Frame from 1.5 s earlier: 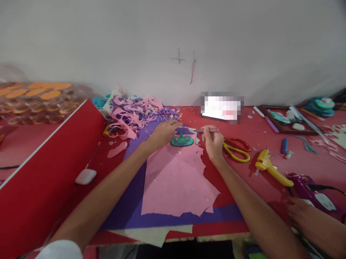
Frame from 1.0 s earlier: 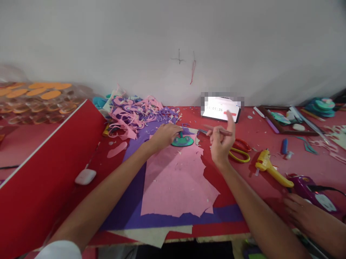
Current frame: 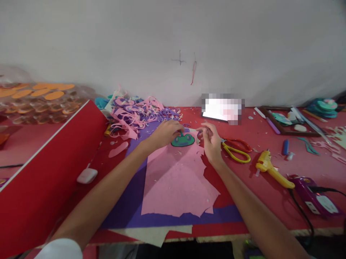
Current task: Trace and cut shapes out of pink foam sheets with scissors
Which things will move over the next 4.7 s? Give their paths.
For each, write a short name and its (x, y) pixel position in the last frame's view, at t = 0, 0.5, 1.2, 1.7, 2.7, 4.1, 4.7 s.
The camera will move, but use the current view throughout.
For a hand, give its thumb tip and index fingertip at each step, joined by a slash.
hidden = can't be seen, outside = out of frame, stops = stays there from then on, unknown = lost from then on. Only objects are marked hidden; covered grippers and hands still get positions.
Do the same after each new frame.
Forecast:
teal foam shape template: (183, 140) (183, 141) (184, 142) (169, 129) (155, 129) stops
dark red pencil: (201, 130) (197, 134) (196, 133) (195, 135) (191, 133) (193, 132) (194, 131)
left hand: (178, 132)/(182, 134) (179, 132)/(182, 134) (180, 141)/(190, 128) (164, 128)/(170, 113) (172, 134)/(179, 137) stops
right hand: (204, 129)/(201, 126) (195, 136)/(193, 136) (193, 135)/(195, 133) (194, 136)/(194, 136) (187, 130)/(189, 134) (191, 129)/(193, 132) (191, 128)/(193, 132)

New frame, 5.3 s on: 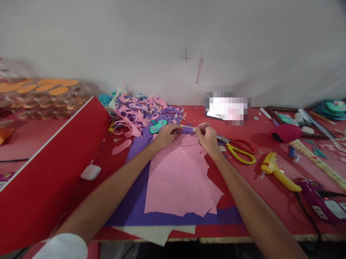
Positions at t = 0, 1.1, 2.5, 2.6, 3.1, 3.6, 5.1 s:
left hand: (174, 133)/(183, 131) (173, 133)/(182, 131) (173, 133)/(182, 131) (173, 133)/(183, 131) (173, 133)/(183, 131) (179, 135)/(188, 136) (181, 136)/(189, 136)
right hand: (197, 127)/(199, 131) (193, 128)/(196, 133) (190, 131)/(192, 133) (190, 130)/(192, 133) (196, 128)/(198, 132) (197, 127)/(199, 132) (200, 130)/(202, 133)

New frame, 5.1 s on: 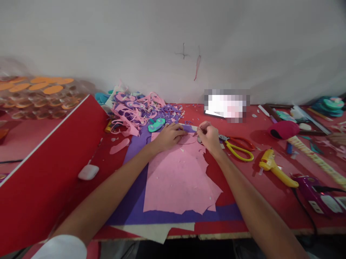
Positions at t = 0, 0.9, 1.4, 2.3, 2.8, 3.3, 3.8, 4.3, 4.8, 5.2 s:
dark red pencil: (201, 129) (202, 131) (203, 131) (203, 131) (212, 127) stops
left hand: (179, 135)/(187, 135) (179, 134)/(187, 135) (179, 134)/(187, 135) (179, 135)/(187, 135) (167, 118)/(173, 117) (179, 135)/(183, 138) (175, 125)/(178, 126) (173, 120)/(172, 125) (164, 111)/(160, 120) (161, 114)/(159, 114)
right hand: (198, 128)/(200, 131) (200, 130)/(200, 133) (201, 132)/(201, 134) (201, 133)/(201, 135) (209, 124)/(208, 128) stops

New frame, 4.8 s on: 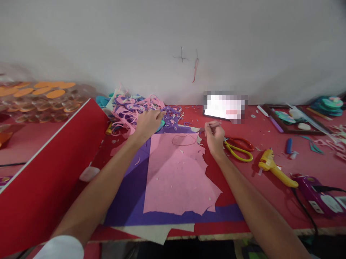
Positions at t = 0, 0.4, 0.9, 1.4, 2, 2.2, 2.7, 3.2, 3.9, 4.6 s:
left hand: (163, 113)/(159, 122) (160, 116)/(159, 116) (165, 117)/(166, 120) (180, 133)/(181, 135) (176, 129)/(181, 126) (180, 131)/(181, 133) (176, 129)/(178, 130) (177, 133)/(178, 135) (178, 131)/(178, 133) (175, 129)/(179, 125)

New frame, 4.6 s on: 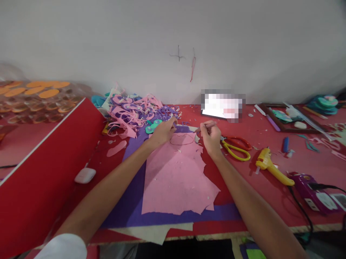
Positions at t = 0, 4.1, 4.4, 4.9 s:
dark red pencil: (206, 127) (199, 132) (203, 129) (203, 129)
left hand: (173, 129)/(177, 125) (181, 142)/(180, 147) (180, 136)/(187, 138) (172, 120)/(173, 121)
right hand: (202, 123)/(203, 129) (196, 130)/(199, 136) (201, 127)/(203, 133) (201, 126)/(203, 133)

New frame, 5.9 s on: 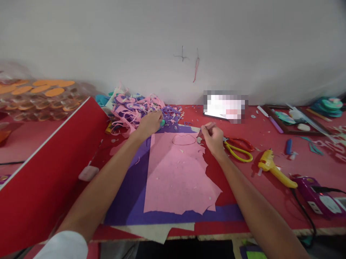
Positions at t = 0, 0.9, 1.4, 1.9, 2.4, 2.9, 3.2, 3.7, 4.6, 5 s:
teal foam shape template: (160, 124) (157, 127) (156, 126) (157, 126) (157, 117) (180, 132) (169, 157) (168, 155) (133, 146) (133, 146)
dark red pencil: (206, 129) (207, 129) (206, 129) (218, 143) (232, 157) (247, 173) stops
scissors with yellow and red handles: (228, 144) (228, 144) (228, 144) (228, 144) (228, 144) (228, 144) (228, 144) (227, 141) (234, 140) (234, 147)
left hand: (159, 121)/(161, 121) (154, 121)/(150, 120) (151, 122)/(151, 119) (151, 121)/(152, 120) (151, 110)/(151, 112) (178, 122)/(185, 119) (178, 146)/(186, 143) (170, 153)/(167, 144) (183, 134)/(182, 133) (188, 132)/(188, 135)
right hand: (203, 126)/(203, 133) (203, 125)/(204, 133) (201, 128)/(200, 132) (230, 168)/(226, 160) (245, 174)/(238, 167) (197, 145)/(199, 126) (190, 148)/(187, 148) (237, 148)/(236, 145) (233, 145)/(241, 139) (236, 156)/(240, 146)

